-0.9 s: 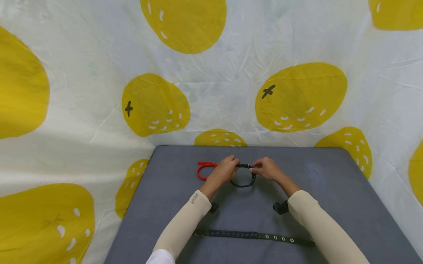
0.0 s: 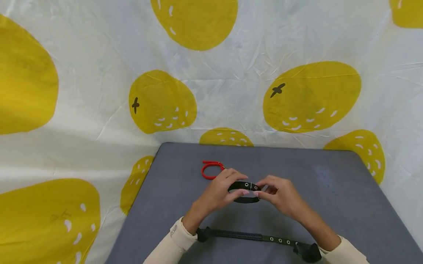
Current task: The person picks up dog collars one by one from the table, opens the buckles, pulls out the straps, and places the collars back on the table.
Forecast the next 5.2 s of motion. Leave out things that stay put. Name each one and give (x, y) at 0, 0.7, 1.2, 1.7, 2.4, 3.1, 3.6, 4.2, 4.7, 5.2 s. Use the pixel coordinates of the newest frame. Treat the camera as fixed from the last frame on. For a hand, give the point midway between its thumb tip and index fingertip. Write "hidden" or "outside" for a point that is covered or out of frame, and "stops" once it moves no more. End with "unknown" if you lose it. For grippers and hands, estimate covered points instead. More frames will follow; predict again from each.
black dog collar: (247, 192) (245, 192) (244, 194) (244, 197) (244, 203) stops
left hand: (252, 188) (254, 191) (252, 193) (252, 195) (253, 201) (251, 202) (250, 204) (248, 201) (250, 206) (250, 206)
right hand: (259, 192) (258, 195) (258, 196) (258, 198) (261, 205) (258, 204) (258, 205) (261, 204) (258, 206) (261, 208)

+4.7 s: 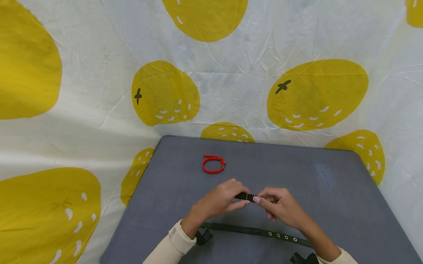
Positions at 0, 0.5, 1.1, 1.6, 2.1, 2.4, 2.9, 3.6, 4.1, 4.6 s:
left hand: (253, 202) (254, 202) (255, 203) (254, 204) (254, 204) (254, 202) (251, 198) (251, 193) (253, 195) (255, 196)
right hand: (262, 202) (265, 204) (267, 205) (267, 206) (268, 206) (268, 204) (268, 200) (265, 191) (260, 193) (260, 193)

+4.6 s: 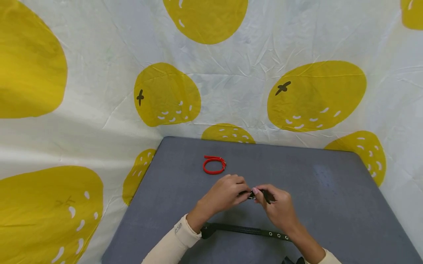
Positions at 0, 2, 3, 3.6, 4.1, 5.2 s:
black dog collar: (252, 195) (253, 191) (250, 194) (247, 196) (242, 196) (243, 193)

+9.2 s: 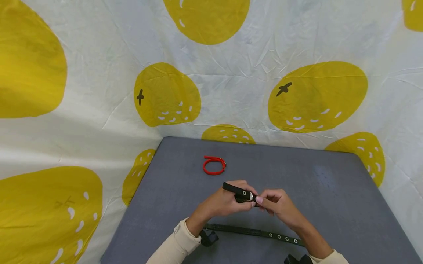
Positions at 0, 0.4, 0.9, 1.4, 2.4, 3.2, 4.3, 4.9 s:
black dog collar: (244, 197) (245, 196) (246, 196) (246, 196) (247, 196) (250, 199) (263, 188) (265, 185)
left hand: (260, 202) (260, 202) (258, 201) (258, 202) (254, 196) (251, 193) (233, 183) (214, 172)
right hand: (264, 204) (268, 204) (268, 203) (263, 200) (265, 198) (274, 201) (293, 184) (299, 174)

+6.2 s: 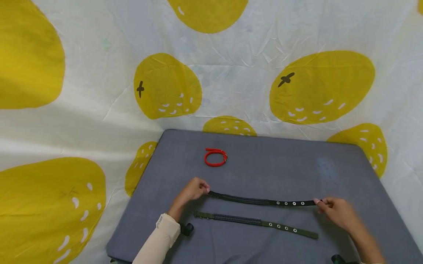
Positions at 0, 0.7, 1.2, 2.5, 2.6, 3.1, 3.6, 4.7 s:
black dog collar: (263, 202) (256, 201) (255, 201) (250, 203) stops
red dog collar: (215, 157) (215, 157) (215, 157) (217, 157) (217, 157) (217, 157) (219, 160) (232, 161)
left hand: (213, 191) (205, 193) (203, 193) (222, 151) (221, 151) (217, 154) (217, 157) (234, 155)
right hand: (322, 206) (315, 212) (313, 213) (235, 155) (231, 155) (227, 155) (230, 156) (244, 156)

